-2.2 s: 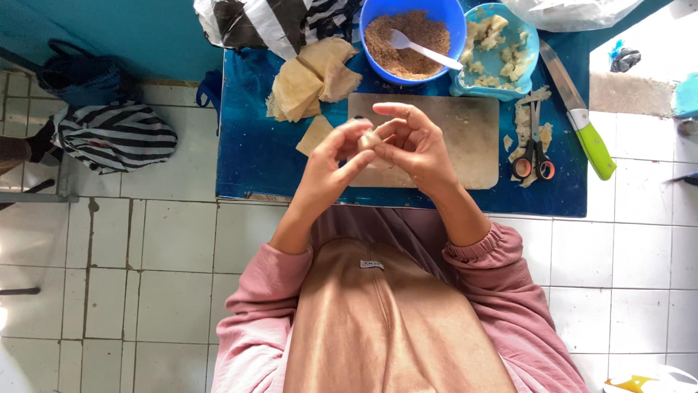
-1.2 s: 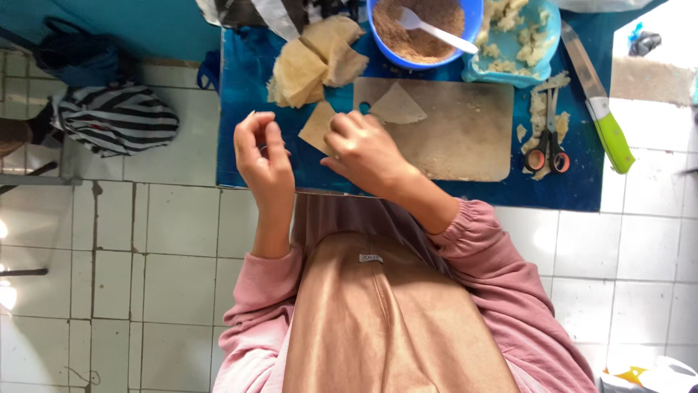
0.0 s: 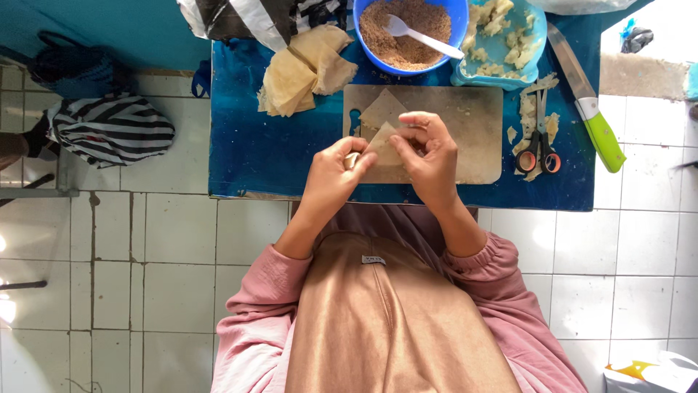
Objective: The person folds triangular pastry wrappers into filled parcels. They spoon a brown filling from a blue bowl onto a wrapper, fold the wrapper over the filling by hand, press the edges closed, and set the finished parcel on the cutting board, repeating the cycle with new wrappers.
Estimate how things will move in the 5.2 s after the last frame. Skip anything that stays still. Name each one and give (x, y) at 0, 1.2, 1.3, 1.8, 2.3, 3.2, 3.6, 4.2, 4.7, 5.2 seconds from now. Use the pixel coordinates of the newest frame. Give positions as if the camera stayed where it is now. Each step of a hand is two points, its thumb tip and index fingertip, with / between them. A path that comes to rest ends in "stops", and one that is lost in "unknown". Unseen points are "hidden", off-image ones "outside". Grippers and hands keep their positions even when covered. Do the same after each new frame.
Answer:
small stack of pastry wrappers: (352, 160) (373, 166) (379, 179) (390, 179) (367, 158) (359, 145) (375, 156) (363, 157) (345, 145) (380, 156)
left hand: (374, 154)/(369, 149) (371, 177)/(376, 143) (378, 182)/(390, 158) (372, 177)/(382, 167) (375, 155)/(372, 145) (352, 138)/(375, 111) (377, 162)/(380, 152) (377, 158)/(367, 129) (339, 131)/(351, 113) (362, 149)/(358, 131)
right hand: (394, 139)/(404, 120) (378, 176)/(378, 168) (389, 183)/(386, 178) (415, 166)/(416, 158) (400, 147)/(410, 129) (368, 153)/(369, 148) (409, 151)/(412, 142) (401, 153)/(409, 128) (393, 137)/(393, 123) (392, 156)/(398, 146)

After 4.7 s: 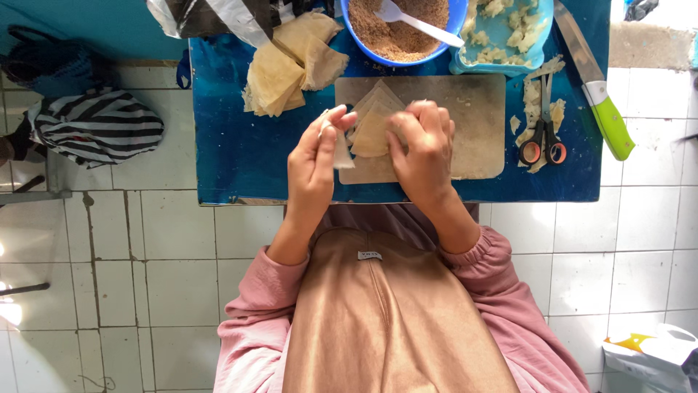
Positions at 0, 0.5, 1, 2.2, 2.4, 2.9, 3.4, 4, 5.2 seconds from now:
small stack of pastry wrappers: (339, 145) (376, 155) (370, 160) hidden hidden hidden hidden hidden hidden
thick stack of pastry wrappers: hidden hidden hidden hidden hidden (290, 21) (290, 110) (321, 154) (396, 200)
torn wrapper scrap: hidden hidden hidden hidden hidden hidden hidden (393, 108) (504, 105)
left hand: (332, 131)/(344, 109) (357, 149)/(352, 130) (368, 161)/(369, 149) (292, 24)/(296, 5) (301, 36)/(303, 11) (292, 33)/(287, 8) (271, 118)/(287, 87) (307, 144)/(321, 125) (386, 193)/(404, 179)
right hand: (389, 133)/(390, 119) (389, 154)/(395, 143) (384, 164)/(386, 152) (401, 137)/(397, 132) (418, 146)/(415, 140) (397, 145)/(396, 136) (305, 124)/(305, 118) (418, 124)/(412, 124) (404, 198)/(415, 186)

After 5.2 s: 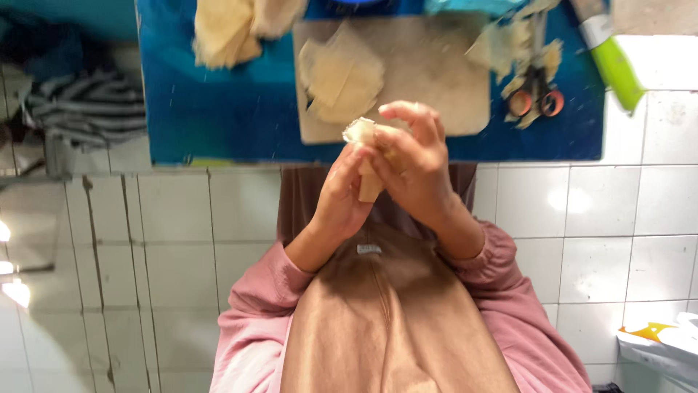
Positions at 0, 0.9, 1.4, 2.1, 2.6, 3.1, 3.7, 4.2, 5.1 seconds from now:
thick stack of pastry wrappers: (365, 155) (311, 182) (338, 173) (301, 176) (295, 170) (312, 157) (335, 154) (299, 133) (324, 153)
left hand: (355, 149)/(378, 135) (330, 174)/(326, 168) (336, 174)/(342, 161) (303, 163)/(308, 147) (295, 154)/(301, 139) (297, 125)/(328, 126) (339, 147)/(345, 147) (305, 116)/(304, 108) (325, 144)/(338, 137)
right hand: (372, 151)/(382, 135) (362, 181)/(358, 148) (366, 153)/(361, 133) (316, 72)/(322, 63) (317, 71)/(319, 63) (320, 73)/(327, 63) (360, 137)/(361, 131) (357, 108)/(365, 88) (363, 136)/(354, 114)

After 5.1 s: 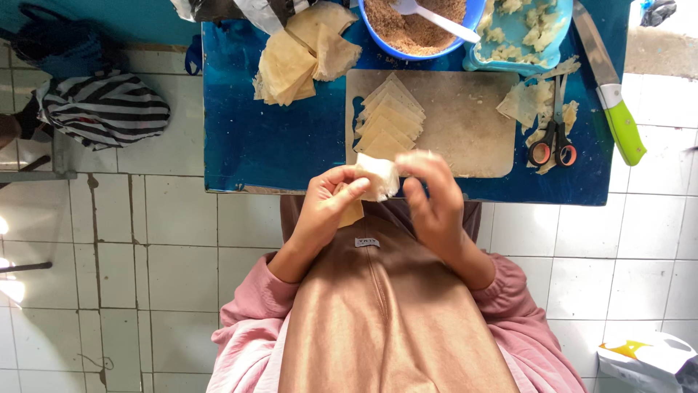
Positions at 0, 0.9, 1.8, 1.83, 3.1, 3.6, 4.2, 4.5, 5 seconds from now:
light blue container of paste: (521, 31) (521, 31) (521, 31) (521, 31) (514, 14) outside (516, 1) (515, 21) (515, 21)
thick stack of pastry wrappers: (361, 189) (336, 176) (362, 169) (363, 172) (312, 117) stops
triangular pastry wrapper: hidden hidden (373, 146) (372, 150) (385, 166) stops
left hand: (365, 183)/(374, 176) (319, 154)/(338, 142) (364, 179)/(365, 154) (363, 177)/(364, 153) (304, 120)/(297, 100) (307, 117)/(299, 96) (309, 114)/(299, 92) (344, 148)/(341, 139) (374, 158)/(370, 156)
right hand: (403, 182)/(398, 164) (384, 170)/(386, 165) (374, 163)/(382, 156) (377, 158)/(381, 154) (462, 62)/(468, 35) (452, 62)/(474, 38) (491, 45)/(489, 17) (459, 147)/(426, 121) (421, 153)/(409, 130)

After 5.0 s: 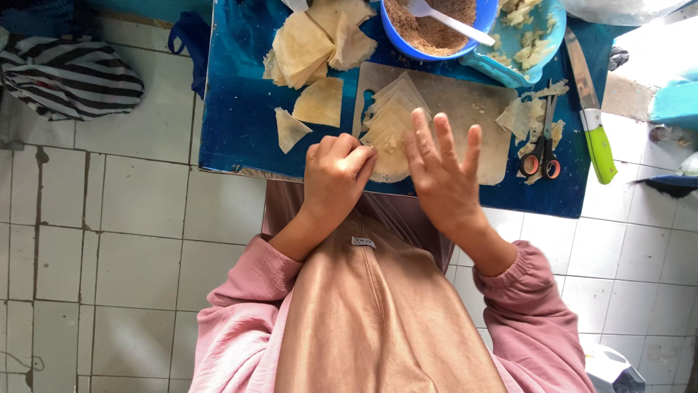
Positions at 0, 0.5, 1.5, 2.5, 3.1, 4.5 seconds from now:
triangular pastry wrapper: (389, 159) (389, 159) (389, 159) (389, 159) (389, 159) (407, 166)
left hand: (376, 156)/(372, 153) (374, 157)/(371, 155) (379, 149)/(370, 124) (377, 151)/(382, 115) (376, 150)/(379, 115) (375, 134)/(380, 113)
right hand: (418, 156)/(410, 133) (432, 145)/(389, 127) (416, 141)/(384, 117) (432, 117)/(421, 92) (440, 111)/(430, 86) (430, 173)/(431, 169)

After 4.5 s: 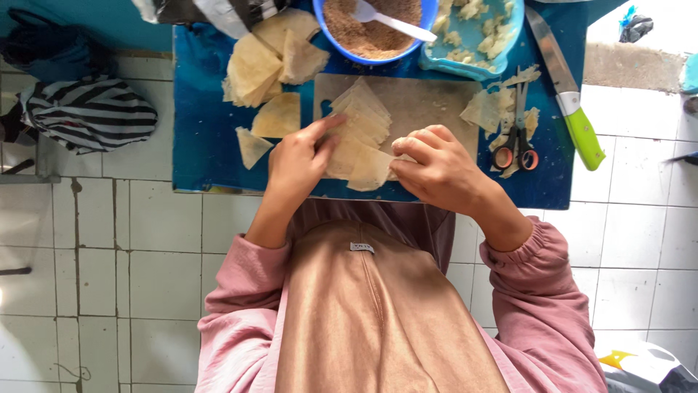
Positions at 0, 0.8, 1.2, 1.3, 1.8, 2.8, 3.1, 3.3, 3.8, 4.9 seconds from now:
white plastic spoon: (394, 23) (393, 26) (379, 4) (379, 4) (433, 41) (443, 152) (391, 21) (378, 33) stops
triangular pastry wrapper: (371, 167) (435, 158) (435, 158) (435, 158) (416, 155) (417, 158) (417, 158) (416, 155) (410, 154) (409, 151)
left hand: (338, 137)/(342, 116) (414, 169)/(400, 164) (416, 170)/(402, 162) (416, 172)/(402, 162) (393, 154)/(389, 144) (394, 156)/(392, 147) (405, 165)/(401, 160) (406, 164)/(401, 162) (400, 168)/(400, 159) (402, 160)/(393, 157)
right hand: (397, 172)/(396, 168) (413, 40)/(428, 28) outside outside (493, 39)/(476, 41) (482, 177)/(484, 173) (422, 29)/(419, 9) (430, 93)/(438, 85) (427, 158)/(427, 146) (410, 169)/(416, 162)

